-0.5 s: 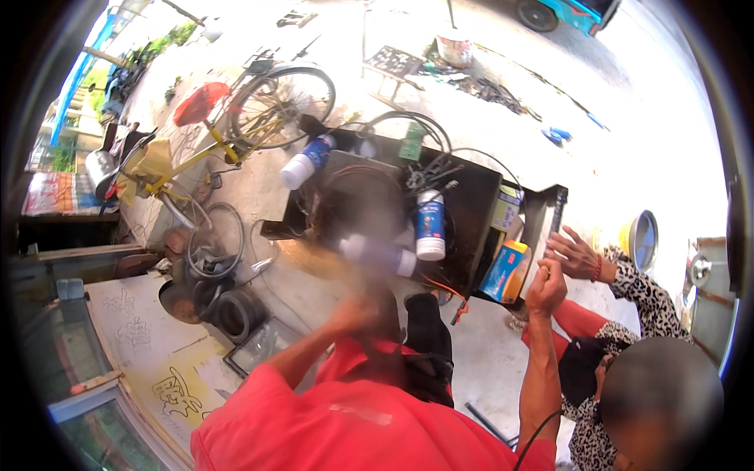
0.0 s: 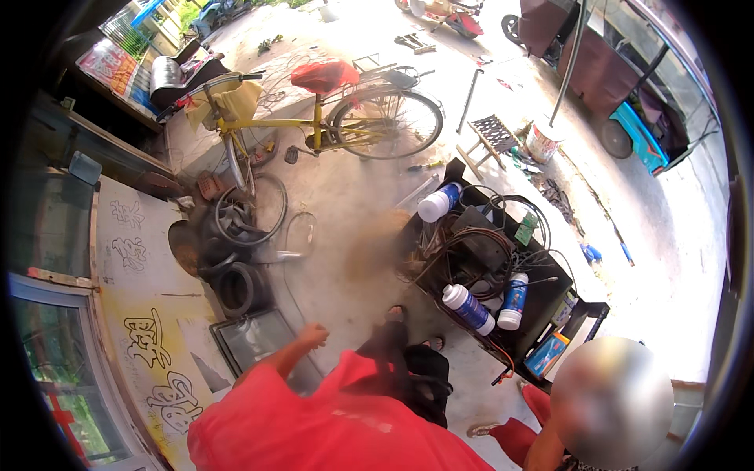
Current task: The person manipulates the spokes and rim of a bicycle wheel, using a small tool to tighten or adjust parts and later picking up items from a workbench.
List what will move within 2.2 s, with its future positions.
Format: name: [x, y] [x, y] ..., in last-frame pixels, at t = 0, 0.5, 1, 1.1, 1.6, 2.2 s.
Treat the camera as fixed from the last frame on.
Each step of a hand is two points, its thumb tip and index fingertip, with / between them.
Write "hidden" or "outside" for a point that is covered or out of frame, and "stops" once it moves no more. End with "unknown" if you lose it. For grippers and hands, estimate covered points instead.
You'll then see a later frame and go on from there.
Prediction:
small metal tool: hidden hidden [591, 222] [538, 191] [427, 156] [422, 120]
left hand: [326, 334]/[327, 336] [323, 356]/[323, 358] [271, 302]/[274, 303] [253, 290]/[255, 291] [255, 250]/[256, 252] [272, 207]/[272, 213]
right hand: [580, 357]/[577, 355] [606, 351]/[603, 343] [592, 225]/[588, 218] [541, 194]/[537, 189] [437, 152]/[434, 151] [433, 119]/[433, 118]

